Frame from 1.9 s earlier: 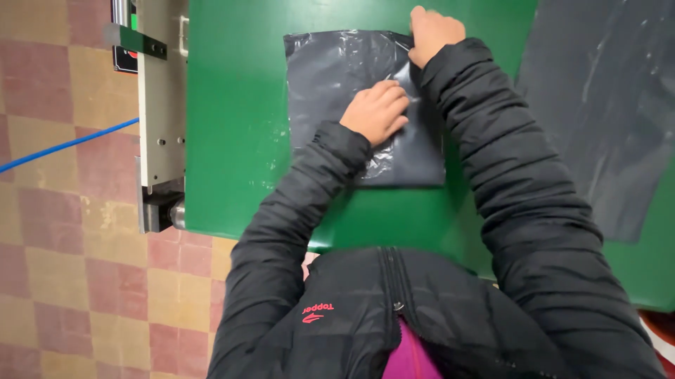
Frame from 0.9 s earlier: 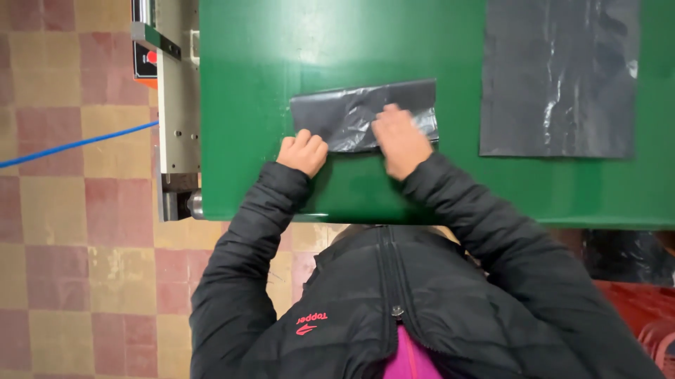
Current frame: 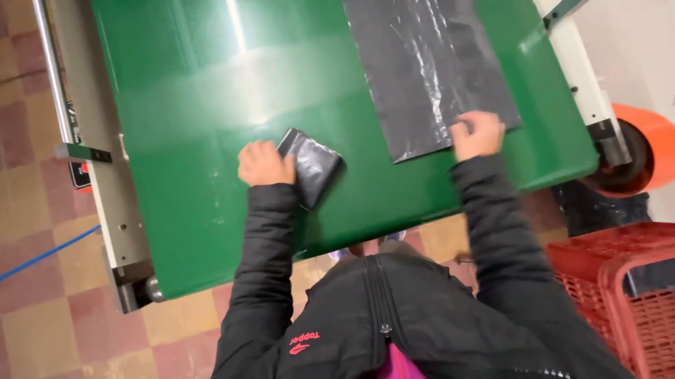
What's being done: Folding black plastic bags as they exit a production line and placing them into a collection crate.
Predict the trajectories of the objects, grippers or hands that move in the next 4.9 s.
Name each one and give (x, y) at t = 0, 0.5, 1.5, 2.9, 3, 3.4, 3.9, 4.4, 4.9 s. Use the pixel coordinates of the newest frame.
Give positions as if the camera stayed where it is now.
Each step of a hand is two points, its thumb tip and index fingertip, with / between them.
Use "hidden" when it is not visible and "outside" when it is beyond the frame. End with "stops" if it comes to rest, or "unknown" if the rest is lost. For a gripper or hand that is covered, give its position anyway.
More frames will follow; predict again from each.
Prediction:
black plastic bag: (310, 166) (286, 168) (286, 168) (286, 168) (286, 168) (286, 168) (286, 168) (286, 168) (321, 152)
black plastic bag: (430, 68) (409, 47) (455, 46) (447, 49) (447, 57) (448, 62) (462, 73) (465, 90) (306, 149)
left hand: (300, 155)/(285, 155) (431, 169)/(418, 130) (425, 111)/(421, 107) (369, 55)/(386, 52) (377, 60)/(373, 60) (420, 114)/(416, 93) (448, 106)/(443, 102) (439, 84)/(428, 81) (285, 143)/(272, 133)
right hand: (448, 131)/(457, 123) (473, 119)/(498, 109) (579, 89)/(550, 86) (515, 47)/(511, 43) (516, 56)/(508, 51) (515, 65)/(504, 58) (459, 127)/(449, 118) (474, 111)/(471, 109) (328, 161)/(329, 140)

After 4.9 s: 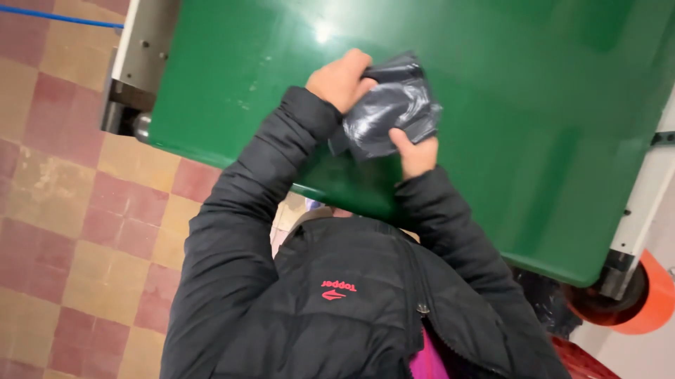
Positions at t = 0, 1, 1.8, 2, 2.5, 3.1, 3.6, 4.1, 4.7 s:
black plastic bag: (371, 124) (428, 171) (552, 355) outside stops
black plastic bag: (390, 105) (463, 178) (557, 356) outside stops
black plastic bag: hidden hidden hidden hidden (511, 89) (484, 114) (506, 106) (489, 106) (495, 107)
left hand: (376, 86)/(370, 68) (476, 166)/(497, 148) (436, 207)/(428, 197) (438, 210)/(420, 206) (427, 218)/(430, 199) (420, 219)/(440, 184) (429, 190)/(431, 183) (475, 38)/(472, 32) (496, 45)/(495, 23)
right hand: (397, 132)/(409, 114) (474, 188)/(498, 172) outside outside (546, 216)/(555, 211) (508, 209)/(524, 216) (558, 207)/(549, 194) (572, 99)/(578, 104) (534, 78)/(551, 63)

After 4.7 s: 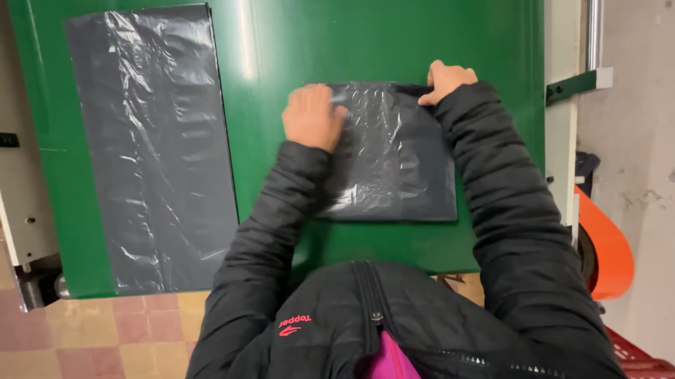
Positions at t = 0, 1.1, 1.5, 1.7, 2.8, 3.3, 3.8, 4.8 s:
black plastic bag: (388, 153) (393, 178) (412, 184) (414, 173) (431, 206) stops
black plastic bag: (153, 147) (153, 147) (153, 147) (153, 147) (186, 170) (228, 179) (259, 145) (238, 158)
left hand: (346, 114)/(331, 99) (350, 227)/(348, 215) (389, 232)/(388, 224) (382, 158)/(383, 170) (182, 330)/(162, 315) (124, 347)/(127, 333) (107, 118)/(103, 117) (73, 194)/(97, 171)
right hand: (421, 103)/(433, 81) (440, 206)/(436, 200) (386, 237)/(375, 223) (419, 206)/(413, 194) (189, 353)/(165, 308) (257, 303)/(250, 297) (232, 84)/(236, 78) (214, 199)/(199, 197)

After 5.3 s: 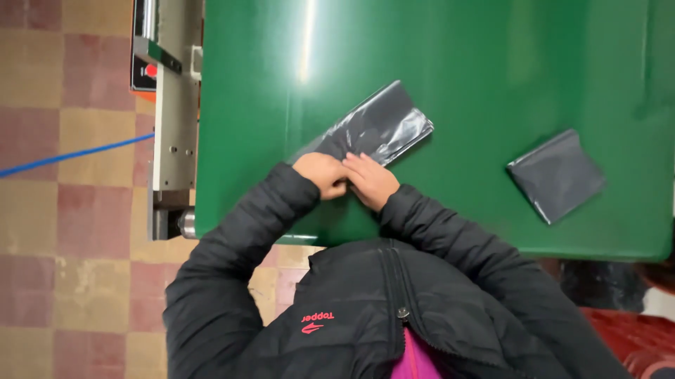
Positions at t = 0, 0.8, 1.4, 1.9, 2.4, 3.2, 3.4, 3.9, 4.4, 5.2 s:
black plastic bag: (556, 176) (556, 176) (562, 164) (576, 168) (667, 340) (564, 309) (592, 308) hidden hidden hidden
black plastic bag: (364, 132) (416, 126) (590, 162) (593, 168) outside (617, 314) (646, 312) hidden hidden hidden
black plastic bag: hidden hidden hidden hidden hidden hidden hidden (600, 60) (568, 103) (548, 98)
left hand: (341, 182)/(336, 175) (414, 108)/(399, 100) (579, 142)/(564, 130) (605, 167)/(617, 152) (652, 233)/(669, 214) (564, 207)/(565, 194) (551, 207)/(551, 196) (532, 217)/(541, 185) (514, 199)/(531, 188) (519, 48)/(510, 47)
right hand: (360, 180)/(349, 164) (425, 144)/(425, 140) (614, 167)/(654, 160) (640, 182)/outside outside (593, 290)/(591, 293) (606, 284)/(598, 279) outside (583, 190)/(622, 194) (672, 49)/(621, 76)

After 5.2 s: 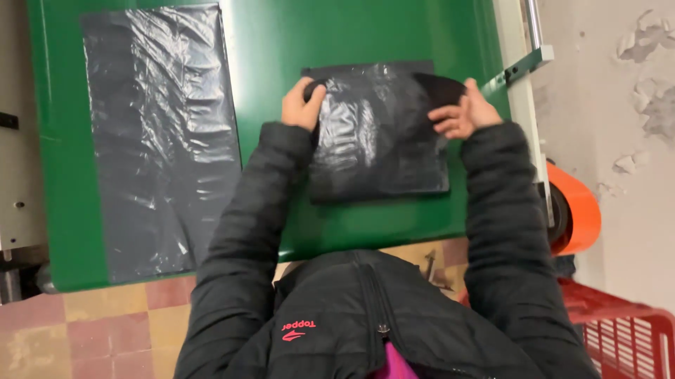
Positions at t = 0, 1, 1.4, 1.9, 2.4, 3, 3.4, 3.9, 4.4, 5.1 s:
black plastic bag: (378, 132) (380, 142) (383, 149) (404, 158) (408, 155) (403, 171) stops
black plastic bag: (163, 142) (163, 142) (163, 142) (163, 142) (163, 142) (86, 197) (75, 192) (159, 148) (174, 116) (154, 137)
left hand: (323, 91)/(318, 88) (293, 117)/(332, 118) (338, 180)/(322, 151) (375, 174)/(372, 177) (369, 149)/(358, 144) (177, 285)/(159, 261) (154, 280)/(138, 265) (107, 149)/(104, 141) (100, 68)/(93, 68) (64, 134)/(120, 123)
right hand: (475, 81)/(445, 105) (426, 148)/(423, 141) (423, 175)/(419, 166) (382, 207)/(372, 195) (431, 185)/(432, 178) (190, 277)/(184, 236) (187, 258)/(174, 247) (256, 138)/(262, 131) (205, 52)/(203, 26) (200, 149)/(186, 144)

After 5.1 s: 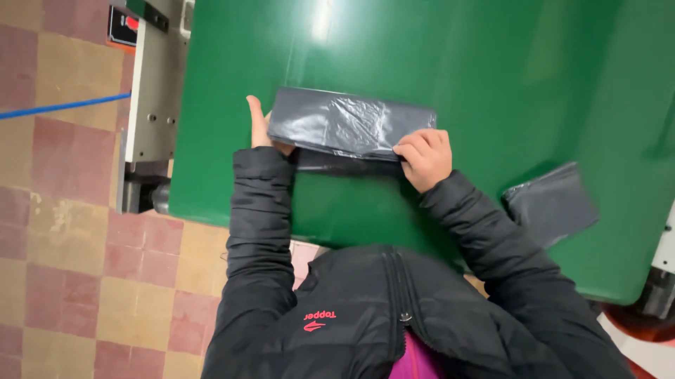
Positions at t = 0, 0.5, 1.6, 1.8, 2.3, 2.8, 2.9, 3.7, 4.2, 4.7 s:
black plastic bag: (551, 204) (551, 204) (551, 204) (551, 204) (575, 203) (663, 264) outside (596, 329) hidden hidden
black plastic bag: (353, 128) (351, 146) (480, 194) (569, 211) (568, 197) (622, 239) (653, 291) (617, 337) hidden hidden
left hand: (251, 100)/(293, 94) (300, 179)/(299, 172) (470, 194)/(473, 187) (564, 196)/(560, 188) (590, 189)/(580, 171) outside outside (574, 228)/(582, 215) (540, 219)/(548, 206) (526, 234)/(536, 217)
right hand: (402, 153)/(396, 148) (379, 188)/(369, 172) (494, 206)/(511, 200) (603, 229)/(638, 231) (604, 215)/(642, 212) outside outside (610, 346)/(615, 358) outside (615, 199)/(628, 191)

